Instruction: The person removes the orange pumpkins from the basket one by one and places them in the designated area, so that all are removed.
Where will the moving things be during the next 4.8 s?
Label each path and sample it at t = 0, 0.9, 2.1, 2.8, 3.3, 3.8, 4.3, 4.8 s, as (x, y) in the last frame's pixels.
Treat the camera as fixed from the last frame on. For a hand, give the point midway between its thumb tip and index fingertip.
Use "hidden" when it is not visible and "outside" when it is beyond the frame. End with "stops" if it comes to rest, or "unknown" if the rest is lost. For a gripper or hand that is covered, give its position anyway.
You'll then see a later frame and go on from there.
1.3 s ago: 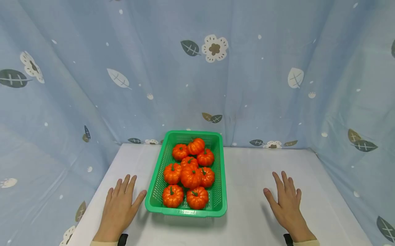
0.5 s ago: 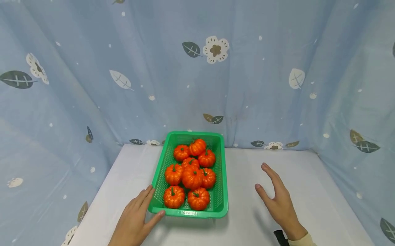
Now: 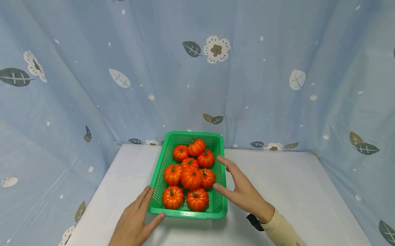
small orange pumpkin: (192, 178) (191, 177) (190, 175) (229, 151) (243, 159) (238, 163) stops
right hand: (215, 172) (187, 175) (185, 177) (226, 150) (242, 159) (238, 162) (235, 166) (236, 167)

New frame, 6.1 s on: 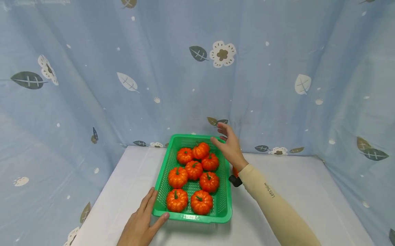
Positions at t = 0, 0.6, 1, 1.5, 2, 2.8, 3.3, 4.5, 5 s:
small orange pumpkin: (201, 151) (201, 151) (200, 150) (199, 148) (201, 146) (216, 149) (233, 159) (270, 170) (267, 172)
right hand: (213, 132) (200, 143) (197, 148) (197, 146) (198, 143) (216, 148) (234, 158) (269, 170) (267, 173)

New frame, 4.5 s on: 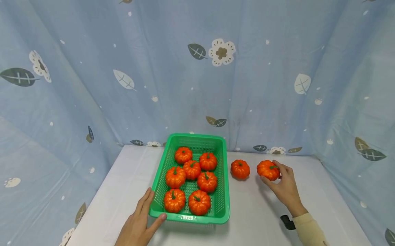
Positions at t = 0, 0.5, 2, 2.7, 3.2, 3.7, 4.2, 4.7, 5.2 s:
right hand: (267, 170) (265, 173) (264, 173) (246, 169) (214, 185) (194, 195) (189, 201) (191, 206) (192, 206)

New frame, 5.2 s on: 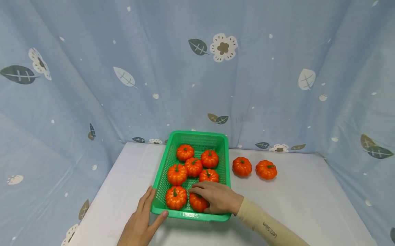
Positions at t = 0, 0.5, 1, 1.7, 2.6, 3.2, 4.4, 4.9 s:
small orange pumpkin: (199, 200) (196, 196) (196, 189) (216, 177) (274, 164) (292, 169) (288, 173) (287, 172)
right hand: (194, 204) (191, 199) (192, 192) (215, 179) (274, 165) (292, 168) (289, 173) (287, 172)

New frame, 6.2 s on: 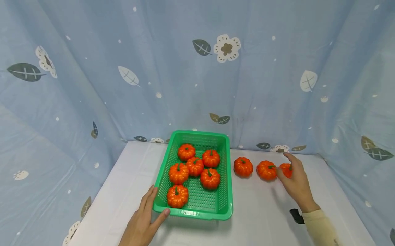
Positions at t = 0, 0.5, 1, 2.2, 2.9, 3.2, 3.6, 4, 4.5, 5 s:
small orange pumpkin: (210, 179) (210, 179) (210, 179) (208, 179) (208, 179) (207, 176) (207, 173) (213, 167) (236, 165) (270, 168)
right hand: (282, 162) (240, 170) (211, 175) (202, 181) (201, 180) (200, 176) (200, 173) (210, 169) (234, 167) (270, 168)

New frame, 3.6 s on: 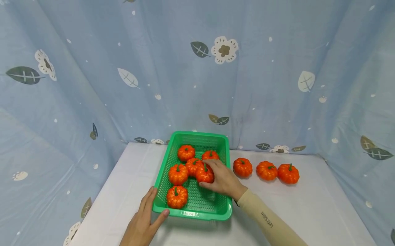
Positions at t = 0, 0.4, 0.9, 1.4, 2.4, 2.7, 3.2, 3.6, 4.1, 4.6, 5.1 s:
small orange pumpkin: (206, 174) (211, 168) (235, 165) (269, 168) (315, 177) (314, 177) (310, 177) stops
right hand: (199, 174) (208, 170) (233, 167) (269, 168) (316, 175) (316, 174) (312, 174) (311, 174) (317, 173) (288, 158) (237, 156)

